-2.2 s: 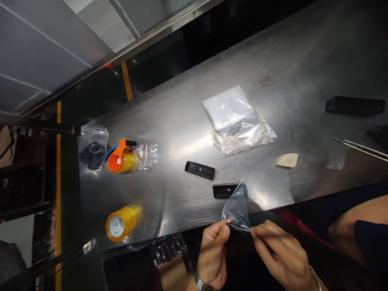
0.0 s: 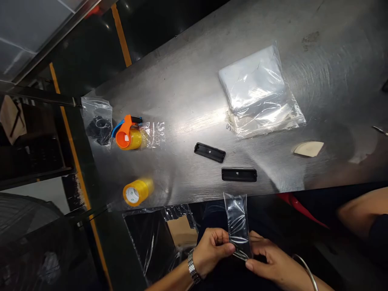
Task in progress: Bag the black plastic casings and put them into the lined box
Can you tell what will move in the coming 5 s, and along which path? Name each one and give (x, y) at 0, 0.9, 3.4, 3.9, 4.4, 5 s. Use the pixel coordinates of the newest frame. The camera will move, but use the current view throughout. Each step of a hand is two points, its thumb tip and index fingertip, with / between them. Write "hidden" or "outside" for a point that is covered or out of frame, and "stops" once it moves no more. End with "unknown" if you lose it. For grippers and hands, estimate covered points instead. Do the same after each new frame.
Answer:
black plastic casing: (239, 232) (243, 258) hidden hidden hidden hidden
clear plastic bag: (238, 225) (240, 253) hidden hidden hidden hidden
clear plastic bag: hidden hidden hidden hidden (281, 143) (271, 178)
left hand: (238, 246)/(238, 248) (225, 220)/(237, 212) unknown
right hand: (246, 261)/(249, 266) (245, 281)/(229, 246) (245, 200)/(246, 192) (273, 122)/(276, 119) (283, 139)/(278, 138) (259, 193)/(255, 188)

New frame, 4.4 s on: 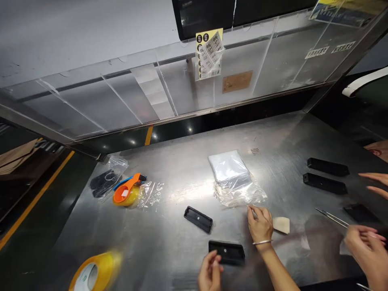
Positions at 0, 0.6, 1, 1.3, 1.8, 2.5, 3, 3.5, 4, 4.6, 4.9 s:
black plastic casing: (227, 251) (227, 251) (227, 251) (227, 251) (227, 251) (227, 251) (230, 250) (232, 252) (243, 283) (243, 269) (243, 275)
clear plastic bag: (251, 212) (245, 243) (233, 248) (238, 266) (237, 266) (249, 240) (228, 237) (222, 220) (229, 220) (233, 223) (235, 228)
left hand: (225, 251)/(223, 248) (241, 238)/(241, 234) (229, 235)/(227, 239) (234, 246)/(232, 249) (232, 248)/(230, 249) (233, 245)/(233, 251) (221, 234)/(225, 229) (211, 225)/(213, 223) (219, 230)/(220, 229) (226, 239)/(228, 236) (227, 241)/(228, 244)
right hand: (250, 208)/(249, 208) (238, 265)/(234, 258) (244, 279)/(240, 261) (249, 255)/(248, 260) (245, 262)/(246, 273) (244, 250)/(245, 257) (238, 242)/(236, 239) (246, 256)/(245, 258) outside/(255, 284) (256, 289)/(256, 277) outside/(257, 283)

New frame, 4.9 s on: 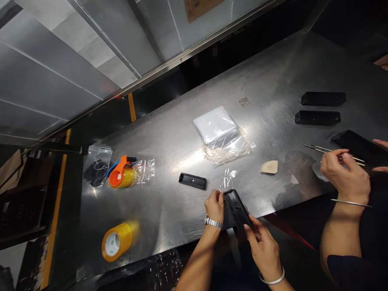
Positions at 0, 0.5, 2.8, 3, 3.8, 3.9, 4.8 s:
black plastic casing: (239, 212) (238, 212) (222, 223) (221, 225) (222, 271) stops
clear plastic bag: (227, 180) (229, 178) (225, 186) (225, 188) (223, 239) (224, 243) (223, 251)
right hand: (247, 226)/(248, 216) (246, 224)/(247, 216) (231, 203)/(230, 210) (233, 203)/(233, 210) (240, 266)/(232, 267) (238, 270)/(231, 273) (235, 276)/(228, 270)

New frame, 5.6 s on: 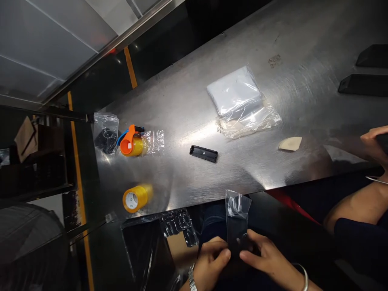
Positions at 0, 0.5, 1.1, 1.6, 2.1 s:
black plastic casing: (238, 238) (230, 243) (236, 226) (210, 261) outside
clear plastic bag: (238, 225) (230, 239) (236, 225) (210, 260) (185, 290)
left hand: (231, 251)/(236, 257) (241, 268)/(238, 237) (233, 248)/(239, 253) (195, 257)/(211, 250) unknown
right hand: (240, 252)/(237, 248) (251, 271)/(239, 261) (233, 207)/(233, 203) (207, 253)/(208, 230) outside/(184, 278)

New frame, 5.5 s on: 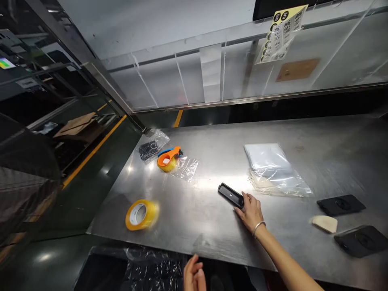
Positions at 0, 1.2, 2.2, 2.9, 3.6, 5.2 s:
black plastic casing: (232, 196) (237, 208) (237, 208) (237, 208) (237, 208) (240, 210)
clear plastic bag: hidden (284, 193) (284, 206) (285, 224) (302, 228) (215, 186)
left hand: (204, 263)/(200, 254) (269, 201)/(270, 200) (287, 198)/(284, 201) (284, 215)/(284, 226) (312, 230)/(298, 237) (215, 199)/(213, 198)
right hand: (239, 204)/(242, 193) (286, 188)/(285, 192) (302, 222)/(298, 215) (293, 222)/(289, 225) (305, 236)/(307, 242) (243, 219)/(246, 203)

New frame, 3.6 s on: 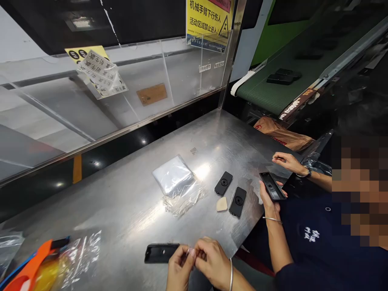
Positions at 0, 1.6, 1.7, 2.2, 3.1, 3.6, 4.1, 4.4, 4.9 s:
black plastic casing: (164, 253) (164, 251) (165, 252) (180, 257) (195, 258) (188, 267) (179, 262) (175, 255) (183, 268)
clear plastic bag: (192, 249) (130, 248) (134, 248) (147, 241) (161, 234) (160, 236) (175, 237) (164, 231) (152, 240)
left hand: (194, 249)/(194, 258) (132, 268)/(133, 265) (140, 266)/(140, 263) (156, 255)/(155, 255) (167, 246)/(171, 247) (166, 241)/(170, 243) (169, 239)/(176, 242) (160, 240)/(170, 238) (147, 245)/(148, 238)
right hand: (194, 256)/(195, 264) (168, 263)/(167, 239) (172, 266)/(169, 241) (189, 258)/(185, 255) (206, 256)/(195, 266) (190, 281)/(187, 258) (188, 250)/(179, 237) (175, 271)/(179, 251) (190, 282)/(185, 261)

